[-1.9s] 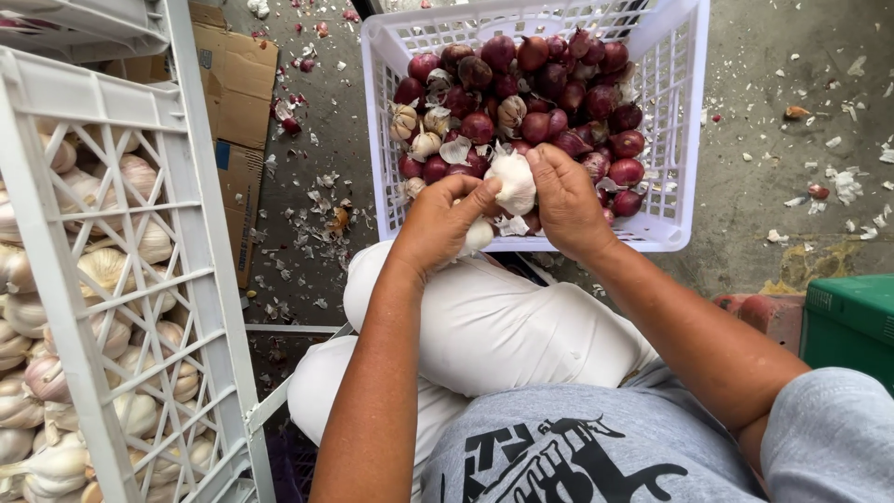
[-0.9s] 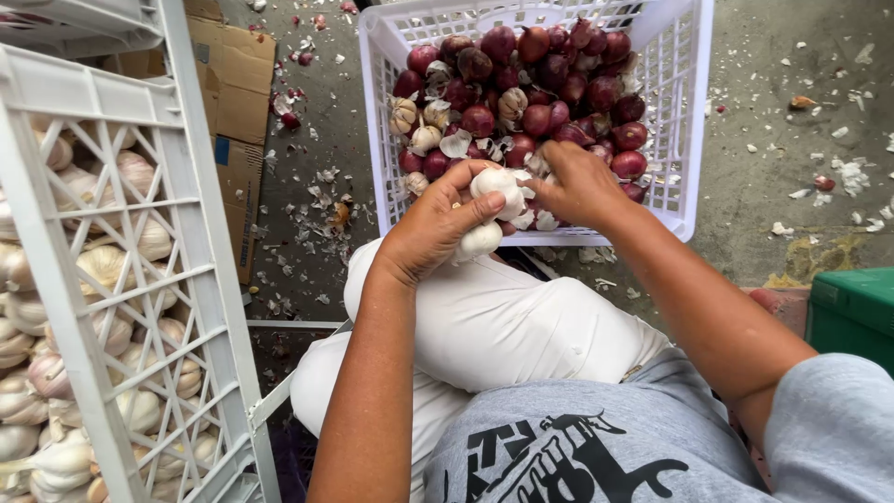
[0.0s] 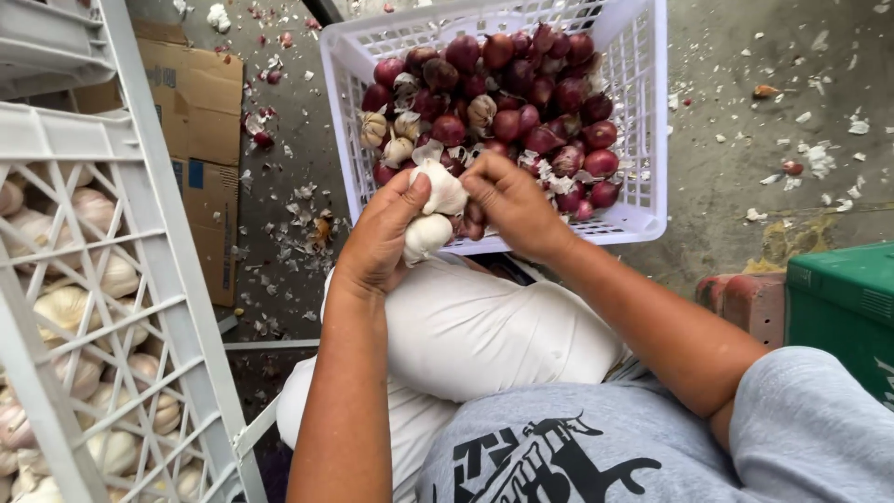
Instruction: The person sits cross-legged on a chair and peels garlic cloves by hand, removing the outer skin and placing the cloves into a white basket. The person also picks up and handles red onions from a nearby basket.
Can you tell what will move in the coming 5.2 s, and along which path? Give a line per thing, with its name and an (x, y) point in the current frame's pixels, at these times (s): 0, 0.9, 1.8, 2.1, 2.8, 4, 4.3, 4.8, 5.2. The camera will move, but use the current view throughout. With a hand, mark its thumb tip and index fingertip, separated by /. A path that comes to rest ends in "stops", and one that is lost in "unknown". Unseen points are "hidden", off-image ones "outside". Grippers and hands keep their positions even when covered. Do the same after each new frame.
white garlic bulb: (439, 189) (451, 178) (457, 178) (450, 172) (444, 169) (418, 218) (443, 243) hidden hidden
white garlic bulb with long stem: (427, 233) (436, 223) (442, 221) (436, 216) (424, 217) (416, 258) (427, 261) (442, 266) (454, 269)
garlic bulb with loose papery skin: hidden hidden hidden hidden hidden (499, 217) (485, 223) (473, 233) (473, 220)
left hand: (419, 175)/(447, 177) (426, 161)/(453, 165) (433, 162)/(452, 162) (433, 162)/(442, 171) (422, 159)/(442, 145) (414, 220)/(420, 197) (492, 269)/(463, 227) (470, 253)/(468, 225) (451, 223)/(462, 212)
right hand: (464, 189)/(465, 185) (530, 166)/(558, 144) (517, 175)/(538, 152) (580, 72)/(594, 46) (563, 92)/(568, 93) (503, 225)/(486, 190) (489, 204)/(476, 203) (485, 209)/(461, 202) (483, 188)/(462, 205)

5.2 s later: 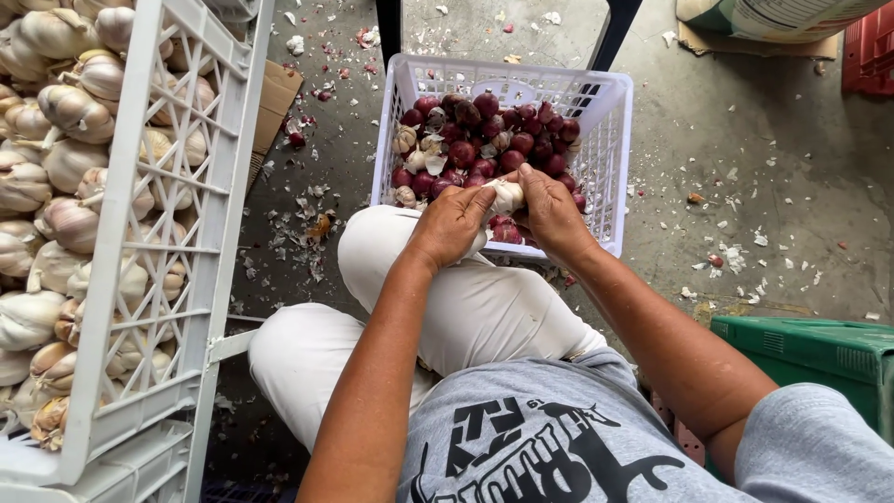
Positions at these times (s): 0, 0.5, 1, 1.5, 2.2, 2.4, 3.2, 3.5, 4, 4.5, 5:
white garlic bulb with long stem: (475, 240) hidden hidden hidden hidden (475, 241) (473, 237) (469, 232) (467, 225) (464, 219) (462, 213)
garlic bulb with loose papery skin: (506, 197) (505, 203) (487, 199) (508, 199) (509, 202) (499, 190) (504, 185) (494, 195) (492, 183) (493, 195) (488, 193)
left hand: (489, 191)/(493, 194) (491, 187)/(488, 185) (500, 225)/(481, 188) (508, 224)/(493, 188) (506, 223)/(499, 193) (501, 211)/(501, 188) (502, 192)/(506, 203) (484, 184)/(504, 188) (502, 199)/(483, 166) (508, 219)/(488, 179) (506, 212)/(480, 176)
right hand: (524, 167)/(498, 183) (517, 192)/(505, 189) (510, 199)/(494, 178) (517, 179)/(516, 192) (514, 167)/(508, 191) (515, 164)/(506, 178) (515, 181)/(518, 181) (508, 179)/(509, 188) (523, 155)/(511, 171) (516, 181)/(513, 162) (498, 154)/(510, 172)

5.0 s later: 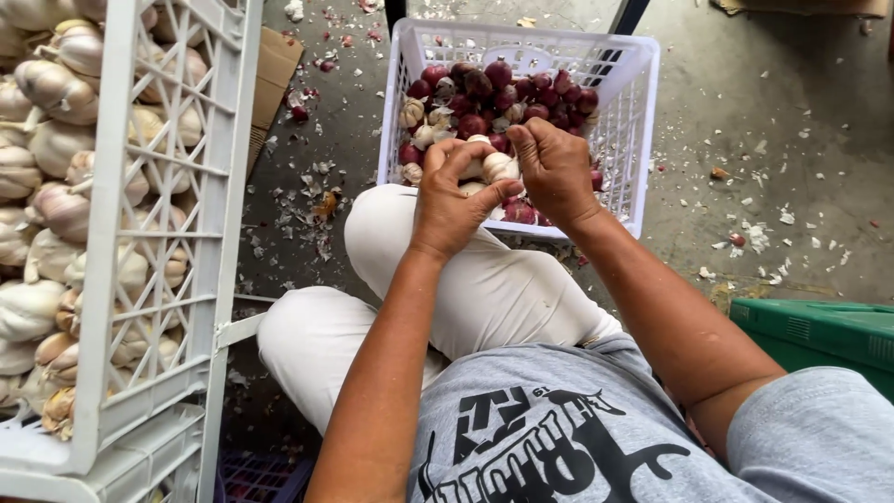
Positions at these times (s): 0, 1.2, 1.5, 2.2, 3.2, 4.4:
white garlic bulb: (475, 154) (477, 173) (478, 178) (484, 179) hidden (499, 207)
white garlic bulb with long stem: (472, 190) (481, 211) hidden hidden (482, 229) (480, 230)
garlic bulb with loose papery skin: (500, 169) (498, 154) (507, 165) (517, 158) (509, 176) (514, 171)
left hand: (519, 190)/(491, 151) (497, 171)/(498, 152) (519, 205)/(496, 155) (518, 192)/(503, 162) (511, 194)/(515, 181) (502, 159)/(518, 193)
right hand: (511, 128)/(523, 147) (530, 157)/(535, 151) (508, 145)/(496, 154) (527, 128)/(507, 150) (514, 137)/(506, 159) (526, 147)/(508, 155)

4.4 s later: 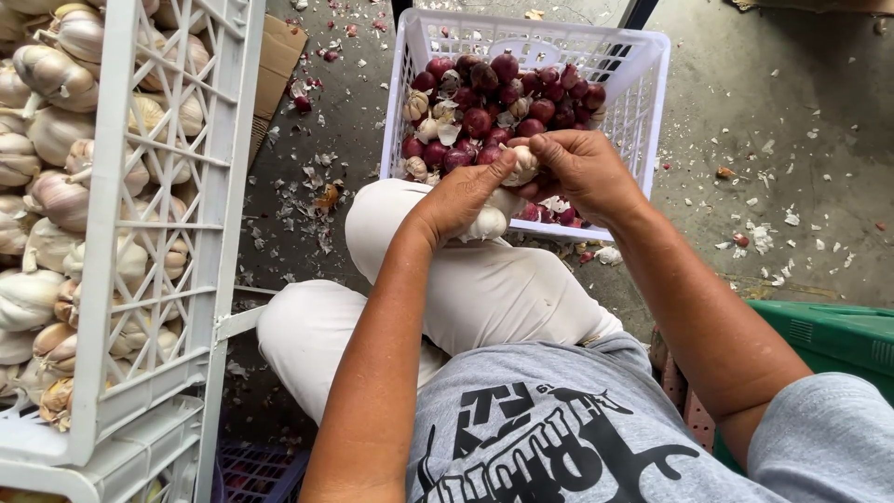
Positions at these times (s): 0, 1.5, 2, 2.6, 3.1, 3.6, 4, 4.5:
white garlic bulb: (504, 201) (491, 188) (481, 173) (453, 151) (428, 142) (423, 154) (208, 155) outside
white garlic bulb with long stem: (485, 224) (477, 212) (469, 209) (458, 184) (451, 162) (463, 180) hidden hidden
garlic bulb with loose papery skin: (520, 165) (538, 160) (543, 156) (540, 169) (530, 181) (521, 193) (498, 80) outside
left hand: (508, 152)/(523, 187) (481, 129)/(512, 172) (469, 137)/(498, 160) (436, 117)/(476, 140) (394, 124)/(445, 115) (446, 129)/(440, 126) (242, 140)/(235, 102) outside
right hand: (533, 140)/(513, 148) (536, 152)/(529, 141) (551, 110)/(531, 128) (531, 147)/(526, 143) (454, 210)/(465, 200) (510, 142)/(505, 164) (513, 50)/(480, 65) (66, 24)/outside

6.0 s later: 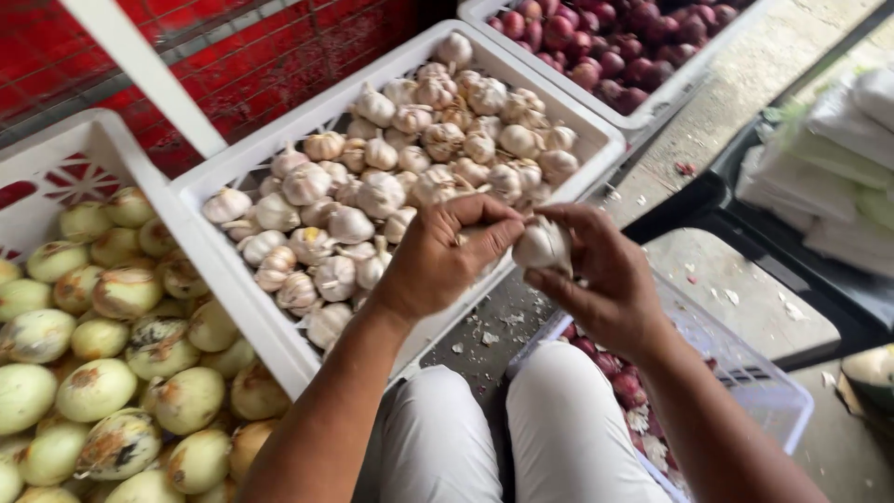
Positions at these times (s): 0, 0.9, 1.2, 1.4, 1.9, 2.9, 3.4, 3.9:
white garlic bulb with long stem: hidden (674, 427) (673, 424) (661, 416) (655, 429) (682, 429) (660, 407) (669, 430)
garlic bulb with loose papery skin: (541, 246) (722, 424) (714, 426) (722, 426) (699, 429) (720, 426) (717, 437) (708, 435)
left hand: (515, 229)/(524, 229) (708, 441)/(717, 399) (717, 451)/(724, 405) (707, 442)/(694, 397) (696, 441)/(694, 400) (703, 444)/(720, 396) (704, 432)/(706, 406) (713, 461)/(704, 411)
right hand: (532, 281)/(537, 217) (732, 419)/(713, 391) (729, 404)/(699, 402) (729, 424)/(704, 406) (718, 406)/(706, 416) (720, 434)/(738, 430) (737, 448)/(746, 399) (719, 426)/(717, 433)

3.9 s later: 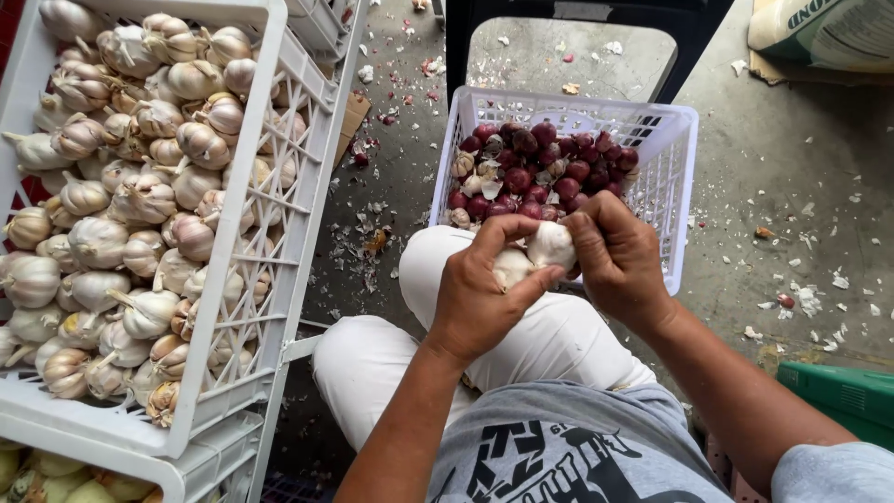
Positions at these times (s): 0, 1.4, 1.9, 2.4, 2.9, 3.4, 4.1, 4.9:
white garlic bulb with long stem: (510, 267) (471, 218) outside outside (87, 130) outside (123, 116) hidden
garlic bulb with loose papery skin: (553, 246) (568, 202) (223, 29) (190, 125) (249, 139) (251, 110) stops
left hand: (557, 271)/(534, 228) (487, 215)/(476, 184) outside outside (65, 119)/(80, 117) (19, 98)/outside outside outside
right hand: (569, 226)/(574, 233) (571, 220)/(560, 185) (247, 36)/(240, 10) (210, 127)/(217, 93) (251, 124)/(299, 113) (80, 99)/(11, 33) (150, 150)/(124, 106) (242, 48)/(232, 10)

